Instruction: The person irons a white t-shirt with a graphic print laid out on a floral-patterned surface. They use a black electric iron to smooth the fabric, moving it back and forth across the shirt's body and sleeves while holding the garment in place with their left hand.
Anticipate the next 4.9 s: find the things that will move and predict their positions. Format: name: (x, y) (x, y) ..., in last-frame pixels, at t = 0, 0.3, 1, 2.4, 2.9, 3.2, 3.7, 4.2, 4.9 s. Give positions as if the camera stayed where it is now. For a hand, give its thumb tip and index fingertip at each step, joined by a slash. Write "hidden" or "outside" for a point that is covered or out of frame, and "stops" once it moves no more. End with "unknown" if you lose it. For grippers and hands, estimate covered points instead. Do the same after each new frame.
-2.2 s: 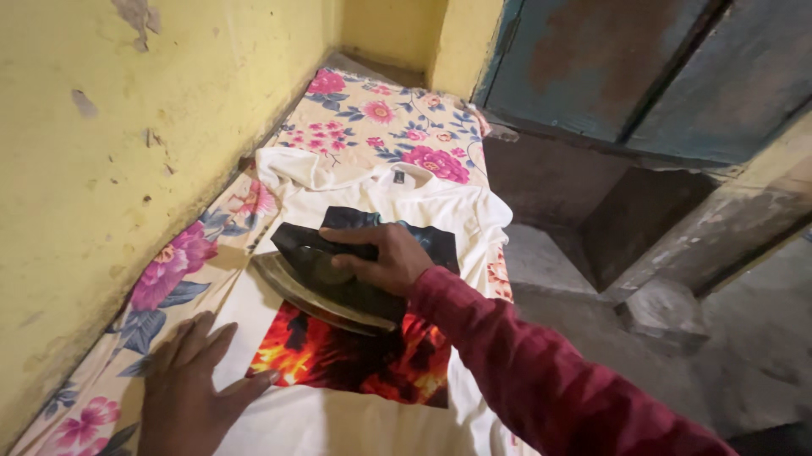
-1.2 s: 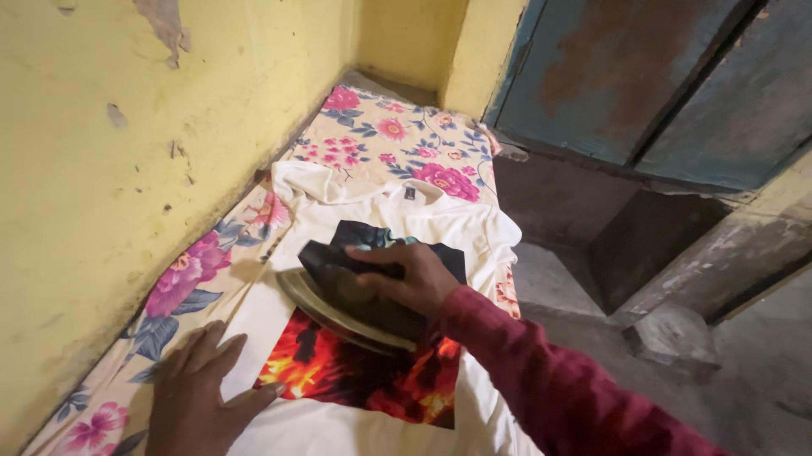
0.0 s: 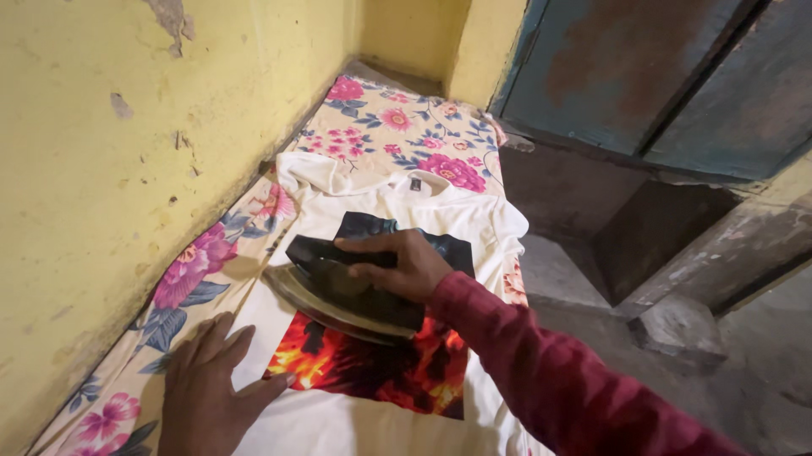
black electric iron: (345, 290) (352, 298) (336, 298) (355, 289) (360, 302) (361, 299) (366, 301) (389, 304) (419, 308)
left hand: (284, 381)/(248, 328) (277, 380)/(243, 332) (271, 382)/(242, 329) (255, 369)/(231, 338) (315, 382)/(309, 357) outside (496, 448)/(488, 444) (378, 412)/(298, 332) (358, 455)/(259, 386)
right hand: (360, 277)/(344, 244) (370, 287)/(355, 254) (343, 279)/(330, 247) (365, 276)/(352, 245) (373, 286)/(359, 255) (373, 286)/(359, 255) (376, 288)/(362, 257) (402, 295)/(389, 261) (426, 301)/(421, 262)

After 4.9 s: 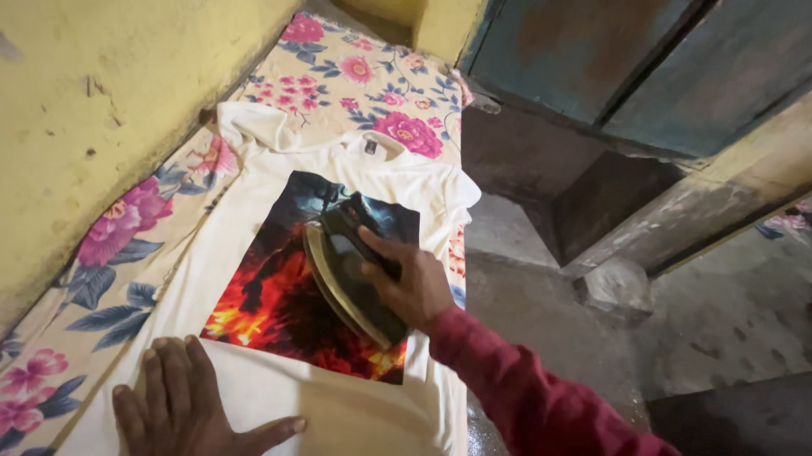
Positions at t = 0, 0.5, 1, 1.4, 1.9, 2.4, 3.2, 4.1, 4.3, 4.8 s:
black electric iron: (357, 275) (358, 266) (376, 275) (391, 308) (390, 282) (402, 291) (410, 286) (421, 260) (423, 250) (422, 249)
left hand: (293, 415)/(185, 349) (306, 363)/(204, 313) (316, 364)/(231, 307) (322, 361)/(284, 309) (327, 361)/(280, 307) (324, 363)/(281, 307) (328, 365)/(284, 320) (352, 382)/(299, 313) (353, 393)/(300, 326) (415, 401)/(405, 383)
right hand: (364, 269)/(362, 228) (366, 256)/(367, 214) (379, 273)/(390, 232) (392, 299)/(406, 258) (392, 272)/(415, 236) (403, 277)/(429, 242) (413, 277)/(441, 238) (427, 243)/(448, 212) (428, 236)/(446, 202) (430, 238)/(448, 201)

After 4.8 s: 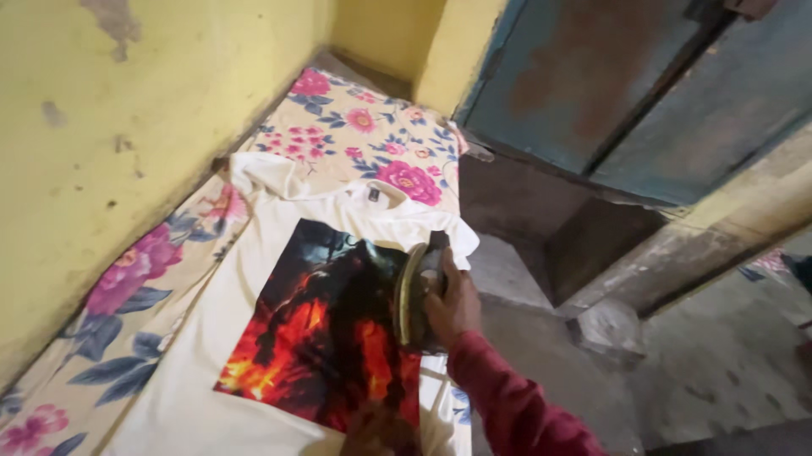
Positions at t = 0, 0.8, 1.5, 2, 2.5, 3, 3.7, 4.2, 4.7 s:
black electric iron: (425, 294) (428, 289) (410, 307) (416, 317) (415, 321) (406, 337) (409, 351) (401, 342) (394, 334)
left hand: (418, 448)/(409, 428) (311, 282)/(302, 254) (309, 292)/(304, 258) (292, 284)/(284, 250) (325, 329)/(319, 287) (347, 335)/(345, 291) (343, 328)/(331, 285) (334, 316)/(320, 278) (332, 313)/(318, 275)
right hand: (432, 284)/(449, 248) (432, 280)/(451, 245) (415, 296)/(430, 257) (422, 313)/(437, 270) (410, 308)/(423, 265) (409, 319)/(426, 278) (410, 342)/(426, 297) (402, 330)/(419, 286) (395, 325)/(413, 278)

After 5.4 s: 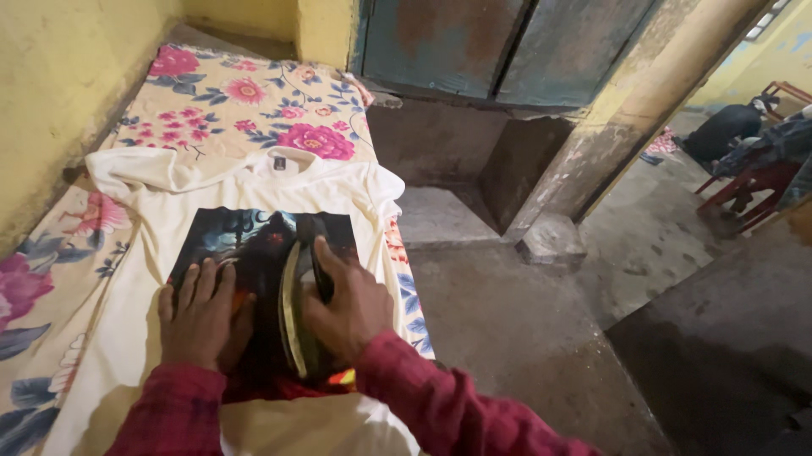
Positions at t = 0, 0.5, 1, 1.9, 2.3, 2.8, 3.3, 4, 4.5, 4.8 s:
black electric iron: (310, 301) (303, 306) (300, 316) (291, 321) (280, 315) (284, 329) (273, 334) (261, 331) (248, 353) (240, 334)
left hand: (251, 297)/(228, 263) (249, 298)/(226, 264) (241, 297)/(225, 264) (241, 298)/(224, 264) (232, 294)/(220, 265) (230, 296)/(207, 263) (221, 295)/(202, 265) (218, 295)/(202, 264) (211, 292)/(195, 264) (192, 289)/(187, 258)
right hand: (309, 287)/(320, 235) (298, 284)/(310, 240) (296, 296)/(308, 257) (288, 300)/(301, 258) (278, 292)/(290, 247) (288, 308)/(294, 264) (288, 328)/(290, 271) (269, 325)/(268, 267) (258, 343)/(257, 285) (246, 324)/(247, 265)

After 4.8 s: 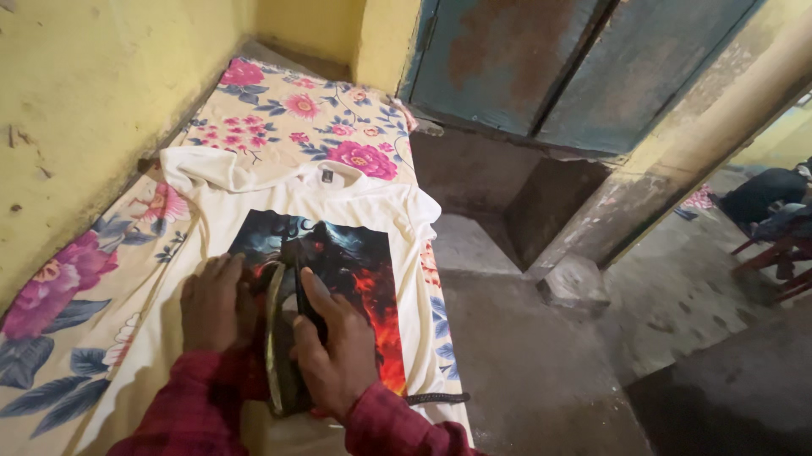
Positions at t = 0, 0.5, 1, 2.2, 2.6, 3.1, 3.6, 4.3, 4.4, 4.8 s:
black electric iron: (294, 329) (279, 320) (275, 338) (290, 333) (295, 321) (305, 314) (315, 304) (335, 308) (341, 313) (350, 298)
left hand: (239, 284)/(238, 254) (209, 273)/(209, 247) (208, 266)/(207, 251) (202, 262)/(202, 252) (223, 268)/(216, 255) (242, 286)/(228, 264) (246, 293)/(235, 269) stops
right hand: (302, 321)/(307, 267) (292, 315)/(296, 264) (283, 335)/(290, 278) (299, 322)/(301, 275) (306, 306)/(311, 262) (314, 302)/(318, 261) (328, 293)/(330, 254) (346, 299)/(349, 262) (354, 307)/(358, 270) (360, 290)/(365, 255)

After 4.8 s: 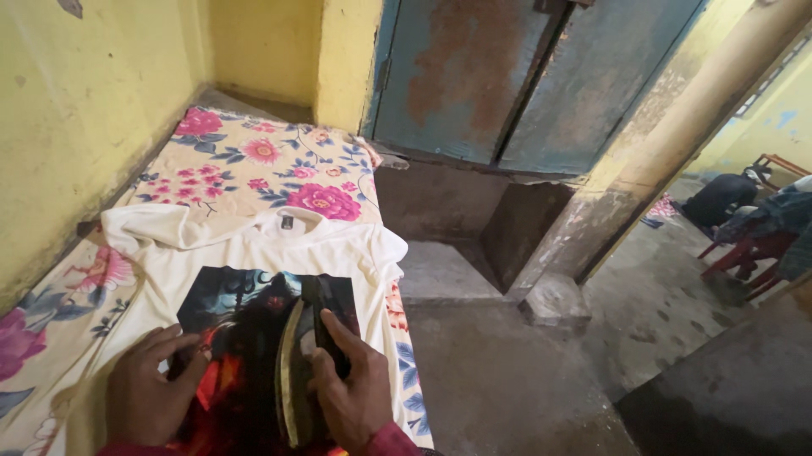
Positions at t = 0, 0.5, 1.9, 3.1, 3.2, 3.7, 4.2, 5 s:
black electric iron: (308, 362) (329, 354) (369, 349) (357, 302) (354, 296) (354, 265) (354, 255) (360, 257)
left hand: (204, 354)/(192, 338) (207, 352)/(193, 337) (211, 355)/(197, 341) (242, 360)/(213, 315) (263, 346)/(228, 305) (337, 320)/(326, 301) (319, 292)/(303, 261) (310, 287)/(281, 261)
right hand: (318, 353)/(324, 313) (339, 344)/(343, 306) (379, 346)/(385, 309) (362, 291)/(373, 257) (363, 291)/(369, 255) (364, 261)/(368, 226) (360, 251)/(366, 216) (369, 255)/(374, 221)

